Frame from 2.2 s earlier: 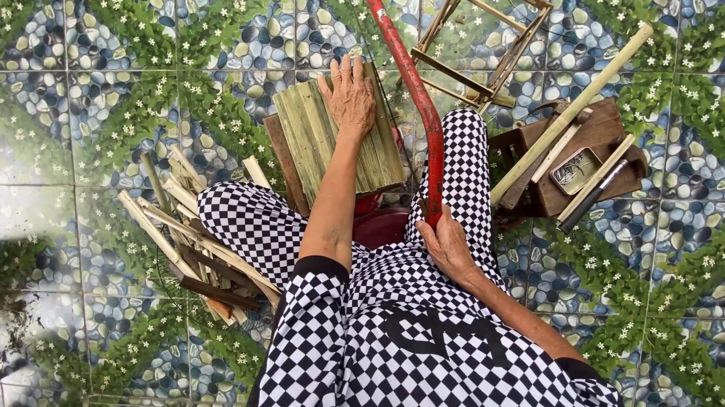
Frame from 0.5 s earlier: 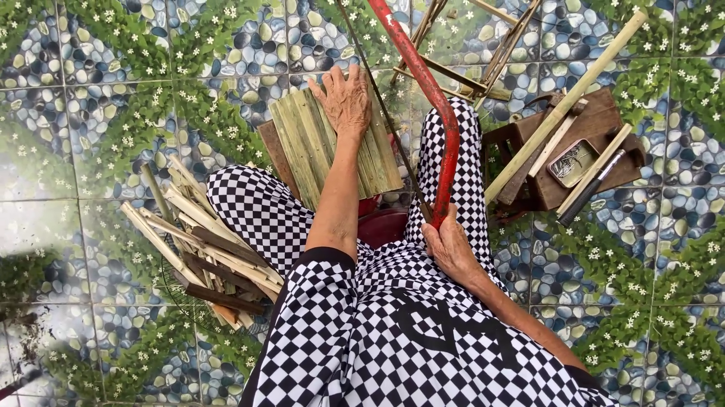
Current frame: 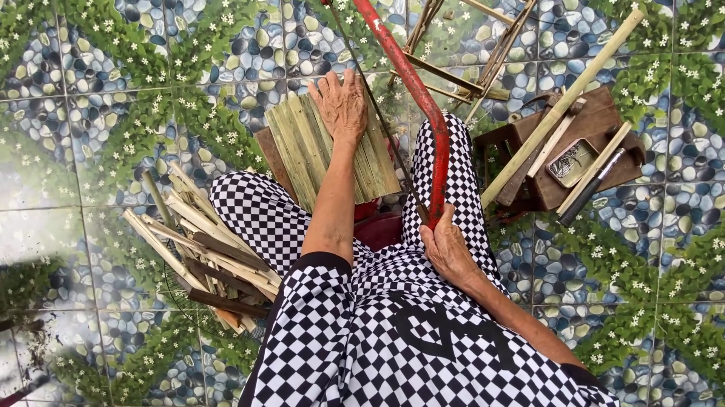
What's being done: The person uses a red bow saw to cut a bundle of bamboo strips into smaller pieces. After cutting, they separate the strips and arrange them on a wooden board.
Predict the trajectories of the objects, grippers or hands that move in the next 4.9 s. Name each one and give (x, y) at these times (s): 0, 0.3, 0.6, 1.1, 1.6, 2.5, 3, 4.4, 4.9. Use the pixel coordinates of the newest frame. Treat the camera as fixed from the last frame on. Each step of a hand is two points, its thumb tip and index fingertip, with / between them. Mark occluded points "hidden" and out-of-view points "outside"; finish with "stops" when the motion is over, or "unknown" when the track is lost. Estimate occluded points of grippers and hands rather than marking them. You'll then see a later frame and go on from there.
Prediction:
red bow saw: (416, 87) (419, 83) (418, 80) (414, 74) (419, 73) (417, 71) (412, 70) (419, 60) (414, 56)
left hand: (356, 77)/(349, 73) (356, 77)/(348, 73) (357, 80)/(351, 73) (357, 87)/(355, 71) (374, 109)/(361, 72) (389, 160)/(363, 83) (387, 161)/(363, 83) (387, 161)/(367, 91) (388, 161)/(368, 92)
right hand: (422, 225)/(432, 210) (426, 222)/(439, 202) (425, 222)/(434, 204) (420, 213)/(436, 193) (422, 213)/(435, 194) (423, 212)/(441, 190) (418, 207)/(426, 194) (421, 208)/(427, 196) (419, 198)/(426, 187)

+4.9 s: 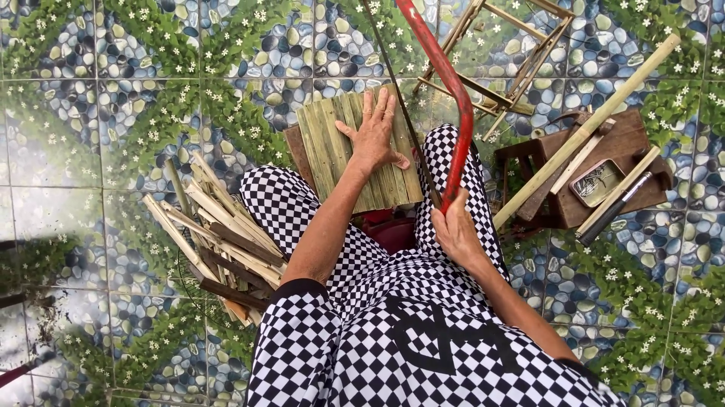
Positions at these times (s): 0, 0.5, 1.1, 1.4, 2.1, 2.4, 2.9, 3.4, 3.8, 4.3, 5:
red bow saw: (444, 67) (440, 56) (441, 55) (435, 57) (451, 71) (435, 45) (441, 45) (440, 44) (441, 49) (452, 51) (470, 66)
right hand: (438, 207)/(445, 197) (432, 195)/(441, 182) (432, 199)/(438, 186) (431, 197)/(438, 183) (439, 215)/(447, 202) (425, 185)/(434, 172) (428, 183)/(436, 169) (429, 183)/(436, 169) (425, 192)/(433, 180) (433, 193)/(443, 179) (452, 218)/(461, 203)

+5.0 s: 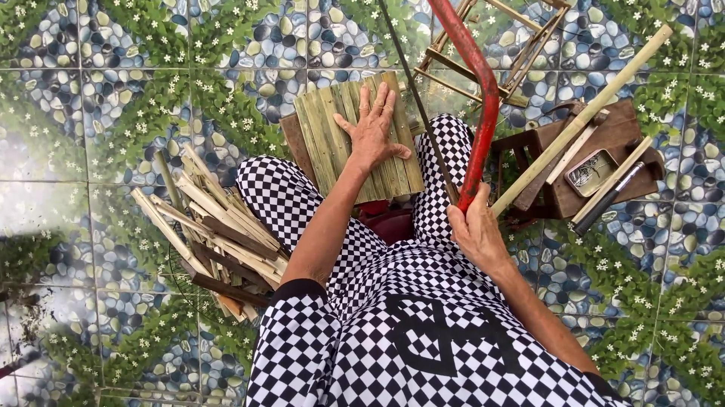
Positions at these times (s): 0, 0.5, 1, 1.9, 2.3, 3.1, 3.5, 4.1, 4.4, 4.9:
red bow saw: (470, 53) (463, 80) (452, 57) (438, 35) (432, 17) (427, 13) (414, 20) (408, 21) (400, 30) (405, 27)
panel of bamboo strips: (359, 140) (359, 140) (357, 139) (358, 140) (359, 140) (359, 143) (351, 148) (350, 148) stops
left hand: (410, 158)/(394, 92) (410, 159)/(394, 93) (409, 158)/(392, 96) (409, 159)/(392, 97) (409, 160)/(394, 98) (388, 101)/(377, 71) (379, 101)/(367, 78) (384, 96)/(367, 78) (376, 101)/(360, 83) (377, 93)/(361, 80)
right hand: (451, 208)/(461, 193) (452, 235)/(462, 220) (443, 206)/(452, 193) (435, 179)/(442, 162) (426, 160)/(437, 138) (424, 159)/(435, 142) (412, 164)/(424, 145) (410, 164)/(423, 145) stops

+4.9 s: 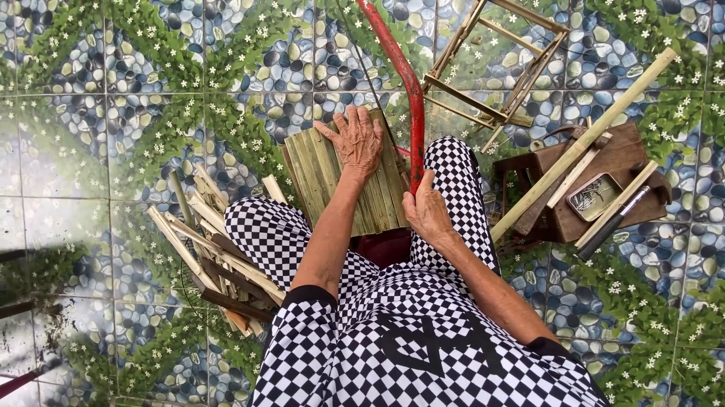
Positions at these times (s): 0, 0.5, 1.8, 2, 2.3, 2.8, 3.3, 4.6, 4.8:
red bow saw: (400, 60) (398, 59) (398, 57) (417, 49) (401, 57) (451, 46) (429, 107) (408, 83) (413, 94)
left hand: (376, 119)/(361, 107) (383, 126)/(381, 104) (374, 114)/(365, 111) stops
right hand: (407, 195)/(418, 177) (399, 193)/(412, 176) (403, 190)/(418, 172) (410, 186)/(418, 174) (409, 189)/(419, 173) (421, 187)/(433, 169) (446, 263)/(455, 250) (428, 229)/(435, 213) (431, 242)/(439, 227)

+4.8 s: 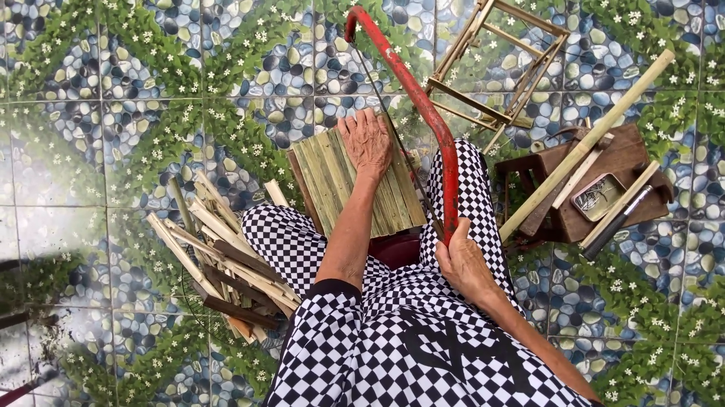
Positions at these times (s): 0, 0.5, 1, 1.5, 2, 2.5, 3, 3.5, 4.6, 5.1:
red bow saw: (419, 99) (409, 85) (402, 67) (396, 47) (402, 42) (396, 52) (432, 39) (470, 74) (440, 138) (477, 121)
right hand: (439, 247)/(447, 231) (423, 221)/(434, 202) (417, 199)/(427, 181) (411, 169)/(417, 154) (408, 170)/(417, 155) (404, 176)/(416, 160) (410, 158)/(420, 149) (472, 224)/(477, 212) (463, 288)/(476, 268) (479, 276)/(483, 262)

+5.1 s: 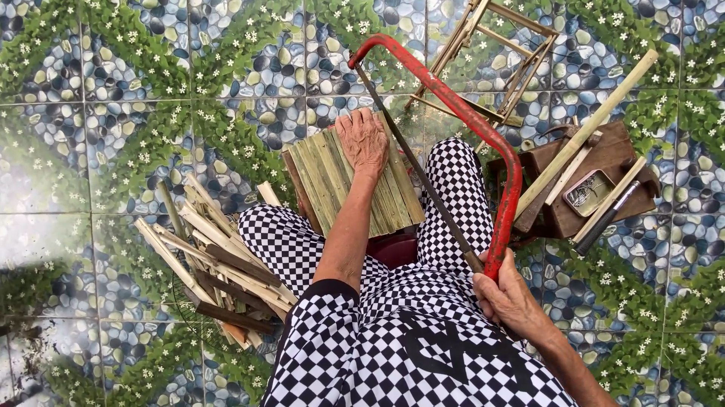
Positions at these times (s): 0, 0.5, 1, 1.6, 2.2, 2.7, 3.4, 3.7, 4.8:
red bow saw: (472, 120) (435, 132) (413, 92) (398, 61) (425, 115) (390, 54) (432, 127) (419, 118) (436, 116)
right hand: (478, 273)/(481, 259) (466, 272)/(473, 262) (438, 233)/(443, 217) (408, 186)/(417, 167) (445, 260)/(455, 245) (405, 172)/(411, 157) (451, 278)/(464, 262) (441, 255)/(455, 237) (458, 263)/(469, 250)

